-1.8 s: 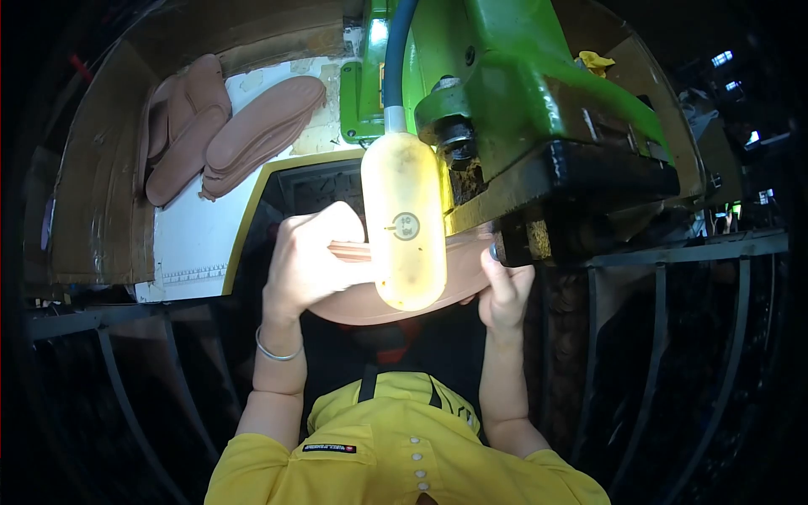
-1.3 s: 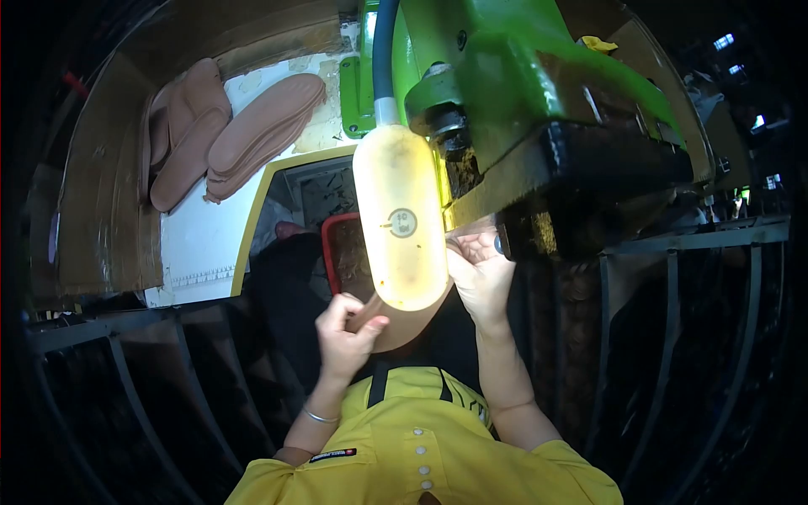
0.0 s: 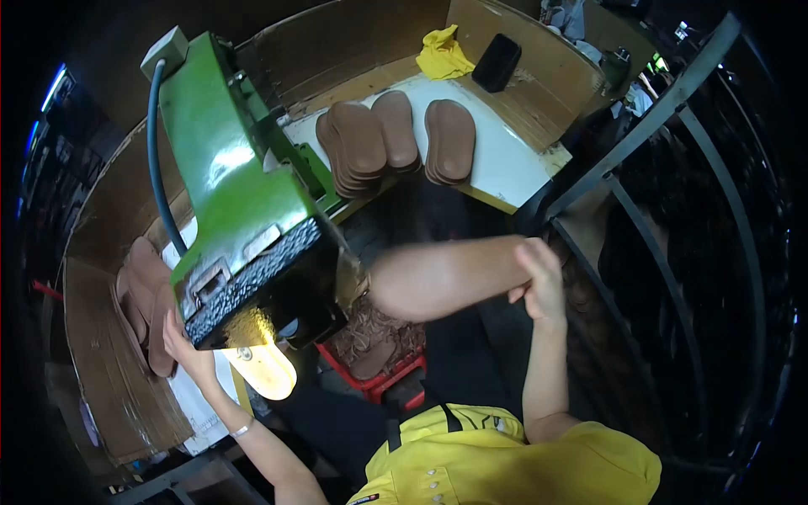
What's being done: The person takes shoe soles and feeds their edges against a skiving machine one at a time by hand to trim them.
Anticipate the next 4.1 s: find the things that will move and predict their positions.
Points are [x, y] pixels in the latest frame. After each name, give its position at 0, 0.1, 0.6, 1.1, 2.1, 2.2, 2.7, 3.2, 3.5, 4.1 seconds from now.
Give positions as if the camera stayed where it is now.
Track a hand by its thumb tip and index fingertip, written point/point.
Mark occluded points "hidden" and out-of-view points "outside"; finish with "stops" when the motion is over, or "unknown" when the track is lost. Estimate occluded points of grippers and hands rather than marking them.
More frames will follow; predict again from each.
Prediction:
brown shoe sole: [452, 275] [489, 177] [404, 123] hidden hidden hidden hidden hidden hidden hidden
brown shoe sole: [191, 325] [191, 333] [195, 366] [397, 362] [337, 354] [334, 361] [366, 374] [420, 329] [415, 300] [401, 317]
left hand: [202, 325]/[178, 313] [202, 306]/[176, 291] [209, 375]/[168, 366] [384, 359]/[350, 328] [307, 377]/[297, 363] [306, 391]/[298, 380] [349, 342]/[343, 324] [365, 348]/[347, 323] [377, 344]/[367, 322] [349, 347]/[339, 335]
right hand: [516, 251]/[509, 247] [537, 223]/[530, 213] [416, 158]/[429, 144] [437, 384]/[423, 363] [414, 304]/[410, 271] [401, 310]/[392, 274] [365, 348]/[369, 305] [490, 305]/[485, 292] [476, 233]/[468, 219] [467, 239]/[460, 216]

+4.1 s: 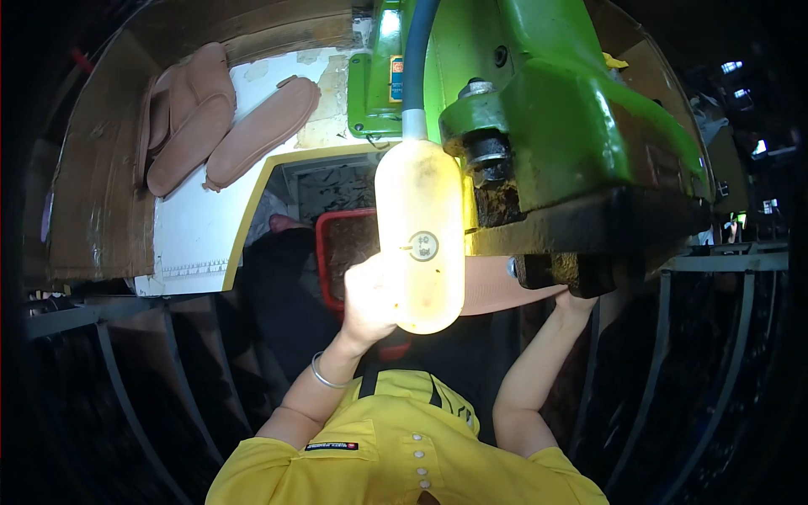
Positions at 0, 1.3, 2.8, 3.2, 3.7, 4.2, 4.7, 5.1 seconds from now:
brown shoe sole: [490, 283] [501, 305] hidden hidden hidden hidden hidden hidden
brown shoe sole: [261, 130] [261, 130] [458, 308] [499, 307] [408, 277] [401, 309] [466, 314] [474, 286]
left hand: [421, 281]/[416, 263] [341, 262]/[330, 246] [470, 265]/[463, 254] [440, 286]/[438, 270] [335, 271]/[334, 252] [390, 328]/[390, 299] [429, 282]/[431, 258] [418, 292]/[420, 262]
right hand: [579, 251]/[583, 228] [554, 251]/[582, 238] [448, 354]/[453, 324] [538, 316]/[550, 287] [502, 258]/[508, 225] [425, 265]/[443, 231] [478, 361]/[479, 339] [546, 276]/[555, 255]

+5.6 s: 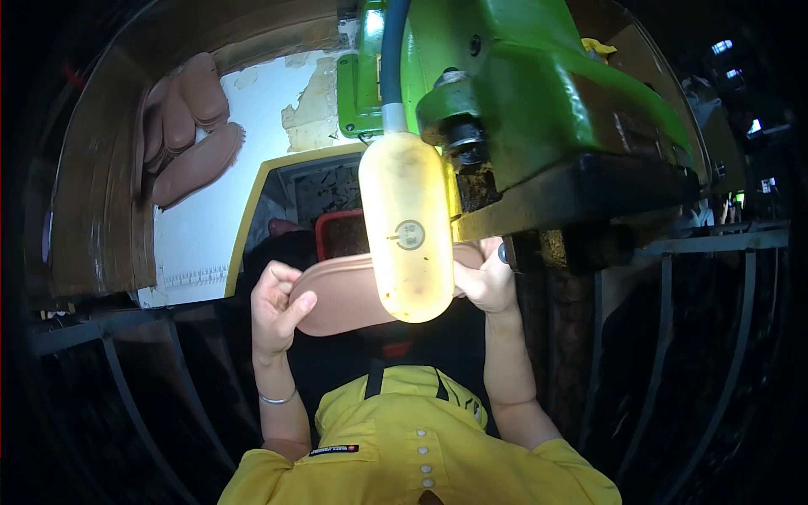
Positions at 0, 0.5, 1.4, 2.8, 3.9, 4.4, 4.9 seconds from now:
brown shoe sole: [383, 288] [434, 298] [552, 87] stops
brown shoe sole: [199, 164] [199, 164] [254, 250] [491, 287] [416, 307] [462, 305] [454, 279]
left hand: [316, 295]/[304, 280] [404, 322]/[392, 299] [259, 285]/[222, 255] [445, 271]/[438, 244] [395, 339]/[391, 308] [430, 265]/[429, 244] [394, 288]/[389, 259]
right hand: [439, 260]/[444, 234] [472, 260]/[500, 232] [418, 264]/[412, 254] [528, 301]/[540, 285] [425, 259]/[434, 239] [462, 358]/[460, 334] [530, 258]/[530, 236]

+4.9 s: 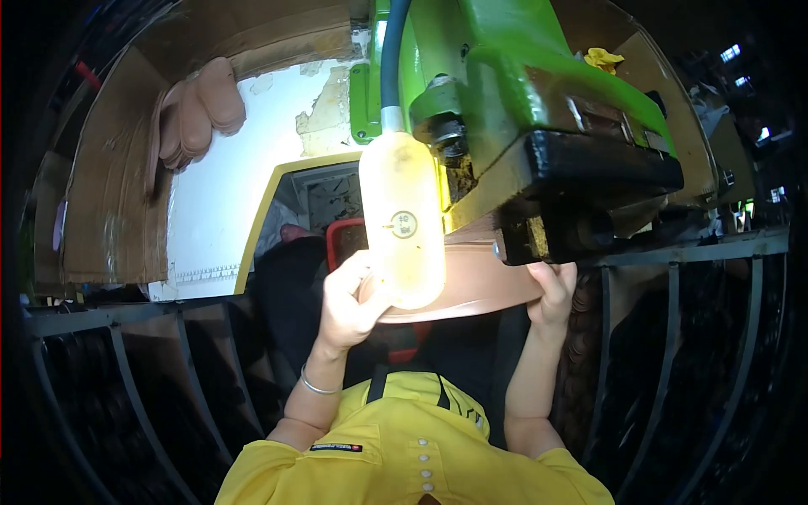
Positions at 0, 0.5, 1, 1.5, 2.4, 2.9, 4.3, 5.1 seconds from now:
brown shoe sole: [457, 280] [392, 296] [490, 300] [589, 135] hidden hidden hidden hidden
brown shoe sole: [221, 92] [221, 92] [221, 92] [224, 85] [422, 302] [468, 303] [437, 312] [413, 269]
left hand: [398, 287]/[394, 260] [347, 321]/[338, 314] [394, 309]/[392, 283] [253, 94]/[227, 90] [400, 321]/[380, 267] [451, 274]/[446, 253] [421, 271]/[420, 257] [356, 265]/[353, 239]
right hand: [532, 262]/[534, 241] [437, 258]/[436, 243] [536, 249]/[559, 237] [582, 163]/[589, 170] [472, 326]/[477, 296] [473, 351]/[480, 320] [440, 355]/[438, 332] [517, 242]/[515, 222]

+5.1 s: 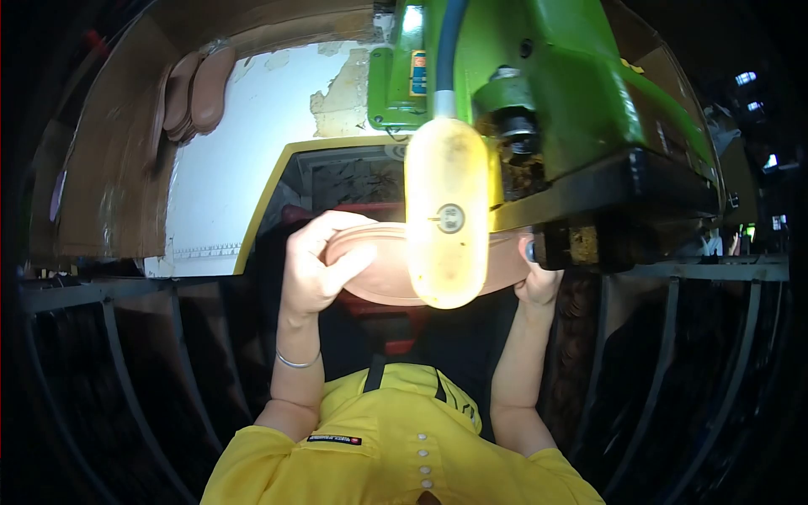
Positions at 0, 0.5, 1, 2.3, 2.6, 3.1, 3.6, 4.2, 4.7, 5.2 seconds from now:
brown shoe sole: [427, 263] [401, 297] [546, 276] hidden hidden hidden hidden hidden hidden hidden
brown shoe sole: [210, 88] [210, 88] [210, 88] [478, 294] [476, 299] [495, 299] [432, 273] [444, 291] [510, 293] [423, 258]
left hand: [369, 254]/[368, 227] [351, 322]/[334, 315] [350, 254]/[343, 208] [469, 281]/[466, 266] [462, 260]/[461, 252] [454, 279]/[446, 250] [369, 277]/[365, 253] [432, 265]/[436, 249] [447, 275]/[446, 243] [366, 248]/[370, 225]
right hand: [530, 243]/[529, 223] [437, 255]/[454, 215] [606, 262]/[615, 264] [471, 329]/[477, 299] [465, 345]/[471, 318] [510, 330]/[522, 310] [512, 268]/[521, 236] [453, 268]/[470, 237] [555, 306]/[562, 289] [514, 248]/[518, 230]

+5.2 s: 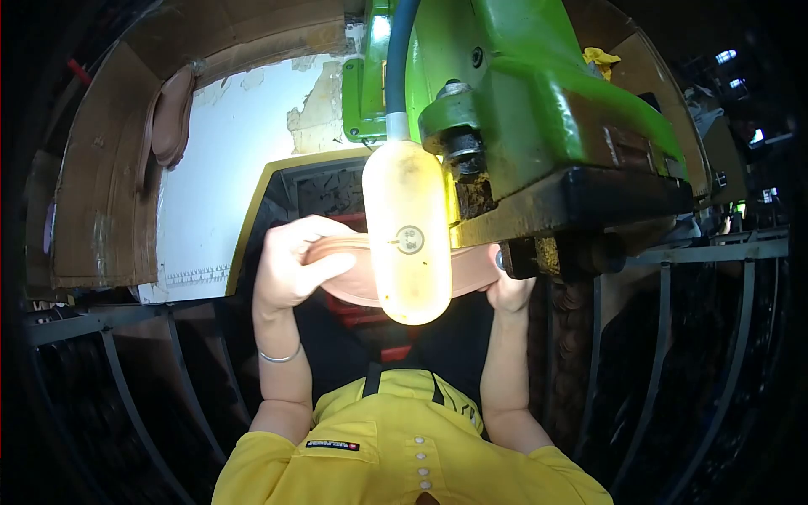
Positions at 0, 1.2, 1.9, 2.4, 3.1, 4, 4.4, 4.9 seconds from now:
brown shoe sole: [407, 268] [406, 273] [425, 308] [434, 304] [661, 199] [619, 210] [598, 214] [598, 214]
brown shoe sole: [172, 114] [172, 114] [172, 114] [172, 114] [172, 114] [194, 171] [223, 252] [453, 309]
left hand: [346, 264]/[349, 241] [362, 263]/[356, 248] [412, 340]/[396, 337] [437, 284]/[430, 267] [259, 170]/[252, 154] [205, 221]/[194, 212] [224, 301]/[194, 295] [449, 290]/[446, 269]
right hand: [496, 250]/[499, 232] [494, 252]/[493, 231] [421, 267]/[429, 252] [467, 266]/[473, 269] [643, 238]/[660, 240] [588, 216]/[603, 227] [456, 270]/[450, 253] [439, 351]/[442, 318]

